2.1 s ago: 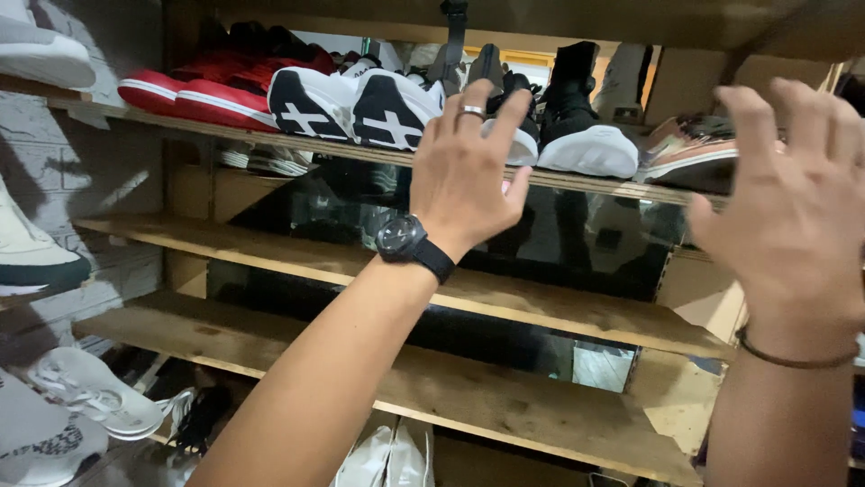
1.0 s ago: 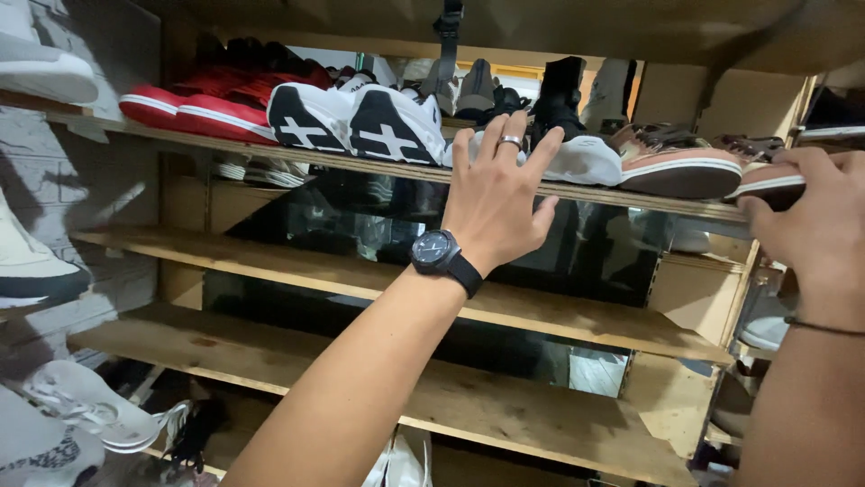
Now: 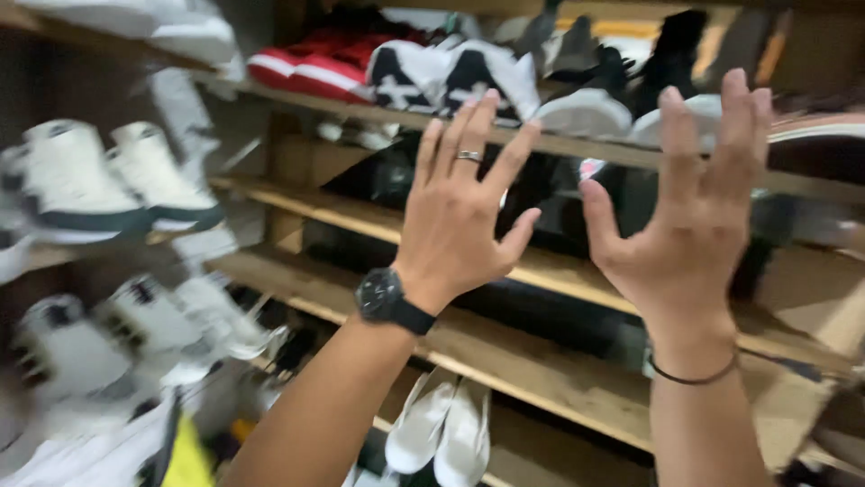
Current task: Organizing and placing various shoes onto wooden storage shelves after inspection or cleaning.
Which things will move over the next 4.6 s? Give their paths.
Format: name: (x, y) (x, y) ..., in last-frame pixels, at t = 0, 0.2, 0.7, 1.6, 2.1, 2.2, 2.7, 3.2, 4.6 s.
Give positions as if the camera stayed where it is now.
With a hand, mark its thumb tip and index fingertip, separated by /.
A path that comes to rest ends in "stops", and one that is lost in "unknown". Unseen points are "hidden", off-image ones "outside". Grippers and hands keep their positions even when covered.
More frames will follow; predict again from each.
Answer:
white canvas shoe: (420, 422) (420, 422) (420, 422) (420, 422) (420, 422) (420, 422) (420, 422) (429, 415) (318, 288)
white canvas shoe: (464, 436) (464, 436) (464, 436) (464, 436) (464, 436) (464, 436) (464, 436) (464, 453) (366, 300)
left hand: (535, 208)/(537, 120) (417, 254)/(401, 184) (177, 431)/(117, 382) (269, 108)/(250, 48) (298, 105)/(285, 81) unknown
right hand: (586, 170)/(670, 94) (465, 209)/(521, 147) (246, 338)/(277, 273) (323, 94)/(296, 47) (331, 107)/(308, 70) (332, 122)/(314, 91) (383, 336)/(384, 331) (429, 411)/(445, 389) (329, 269)/(359, 265)

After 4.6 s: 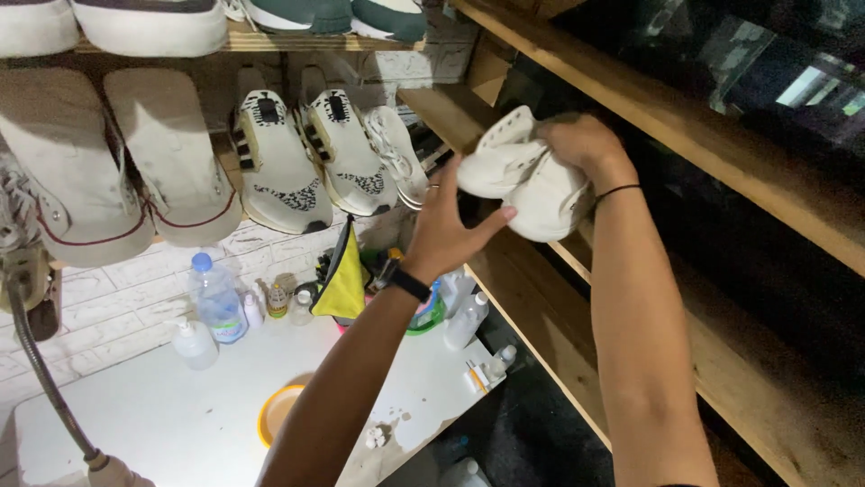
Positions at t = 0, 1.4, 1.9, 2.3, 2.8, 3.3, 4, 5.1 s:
white canvas shoe: (551, 192) (455, 286) stops
left hand: (513, 215)/(459, 158) outside outside outside outside outside outside outside
right hand: (520, 136)/(558, 141) outside outside outside outside outside outside outside

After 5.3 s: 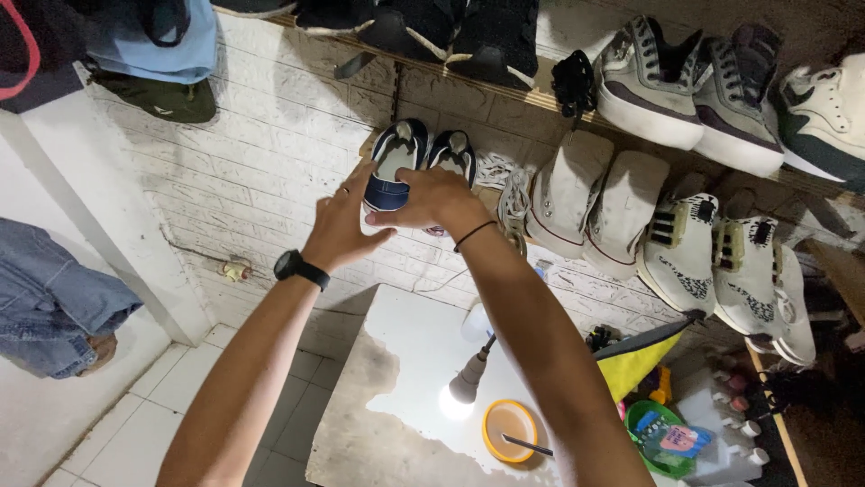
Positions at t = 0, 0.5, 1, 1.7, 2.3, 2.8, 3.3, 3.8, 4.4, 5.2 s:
navy canvas sneaker: (395, 165) (389, 169) (322, 285) (342, 343) (487, 382) (629, 464) outside outside outside outside
navy canvas sneaker: (451, 165) (444, 165) (353, 225) (357, 264) (452, 302) (589, 352) outside outside outside outside
left hand: (388, 233)/(375, 163) (346, 207)/(356, 187) (284, 250)/(349, 222) (312, 333)/(358, 302) (383, 376)/(427, 350) (467, 409)/(512, 388) outside outside outside outside
right hand: (364, 220)/(396, 185) (383, 249)/(403, 212) (427, 322)/(408, 293) (410, 296)/(398, 280) (531, 286)/(505, 301) (681, 363)/(690, 366) outside outside outside outside

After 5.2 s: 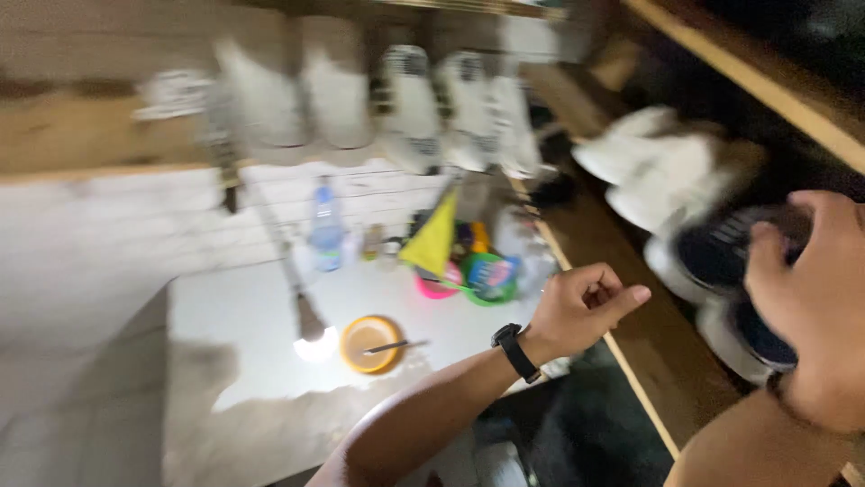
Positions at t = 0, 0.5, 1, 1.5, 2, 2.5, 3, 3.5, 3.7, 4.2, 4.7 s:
navy canvas sneaker: (716, 250) (716, 250) (716, 250) (716, 250) (716, 250) (716, 250) (759, 248) (737, 249) (735, 254) (719, 263) (719, 263)
bundle of white shoelaces: (173, 95) (160, 105) (148, 97) (82, 136) (440, 175) (728, 197) (789, 244) (788, 253) (798, 269) stops
left hand: (641, 294)/(613, 311) (152, 238)/(173, 254) (67, 231)/(95, 239) (62, 157)/outside (384, 173)/(379, 117) (702, 219)/(720, 203) (742, 282)/(759, 255) (727, 294)/(739, 261) (713, 280)/(735, 235) (533, 167)/(543, 173) (378, 111)/(395, 94)
right hand: (759, 233)/(786, 207) (165, 137)/(161, 108) (148, 101)/(130, 87) (84, 146)/(37, 113) (438, 171)/(435, 151) (723, 229)/(725, 199) (808, 254)/(832, 240) (853, 243)/(819, 239) (860, 237)/(862, 224) (571, 147)/(577, 135) (432, 9)/outside

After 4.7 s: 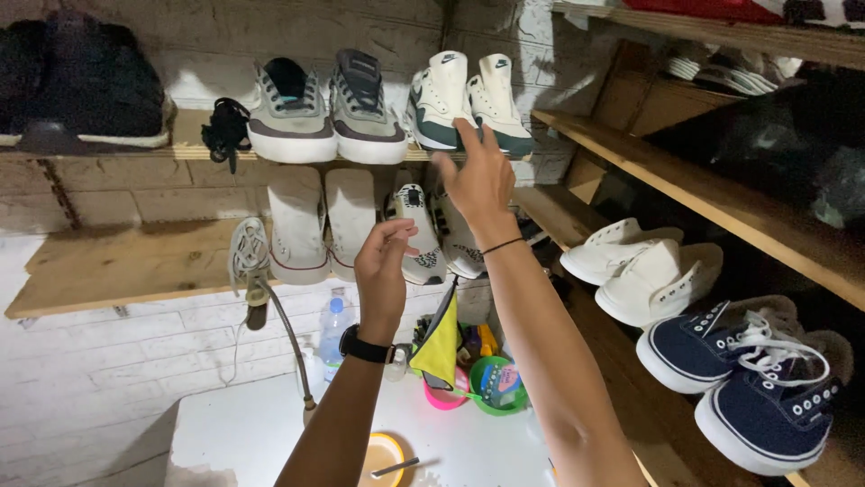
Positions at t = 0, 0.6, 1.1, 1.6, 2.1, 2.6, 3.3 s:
white and green Nike sneaker: (442, 101) (454, 207) (453, 259) (467, 345) (447, 441) (420, 479) (416, 482)
left hand: (400, 232)/(412, 219) (403, 210)/(428, 187) (406, 251)/(431, 225) (407, 345)/(389, 279) (406, 409)/(402, 396) (368, 468)/(377, 471) (367, 470)/(373, 467)
right hand: (436, 158)/(455, 120) (470, 296)/(500, 287) (472, 344)/(522, 301) (536, 370)/(543, 336) (508, 429)/(494, 430) (482, 445)/(462, 484) (470, 448)/(469, 468)

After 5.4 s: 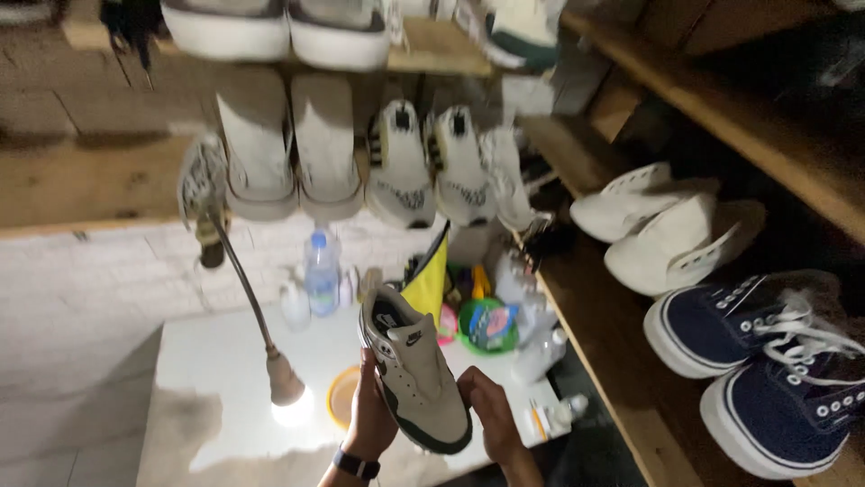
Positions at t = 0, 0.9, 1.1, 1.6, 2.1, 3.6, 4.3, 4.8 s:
white and green Nike sneaker: (412, 372) (382, 282) (382, 276) (399, 266) (407, 355) outside outside outside
white and green Nike sneaker: (514, 30) (522, 16) (542, 108) (499, 241) (493, 335) (289, 461) (288, 451) (276, 453)
left hand: (368, 351)/(404, 333) (324, 251)/(386, 216) (340, 245)/(380, 220) (363, 248)/(381, 232) (373, 333)/(397, 321) outside outside outside/(235, 484)
right hand: (473, 388)/(464, 403) (495, 86)/(581, 40) (502, 182)/(606, 161) (471, 314)/(573, 298) (470, 409)/(554, 391) outside/(329, 455) outside/(327, 444) outside/(312, 457)

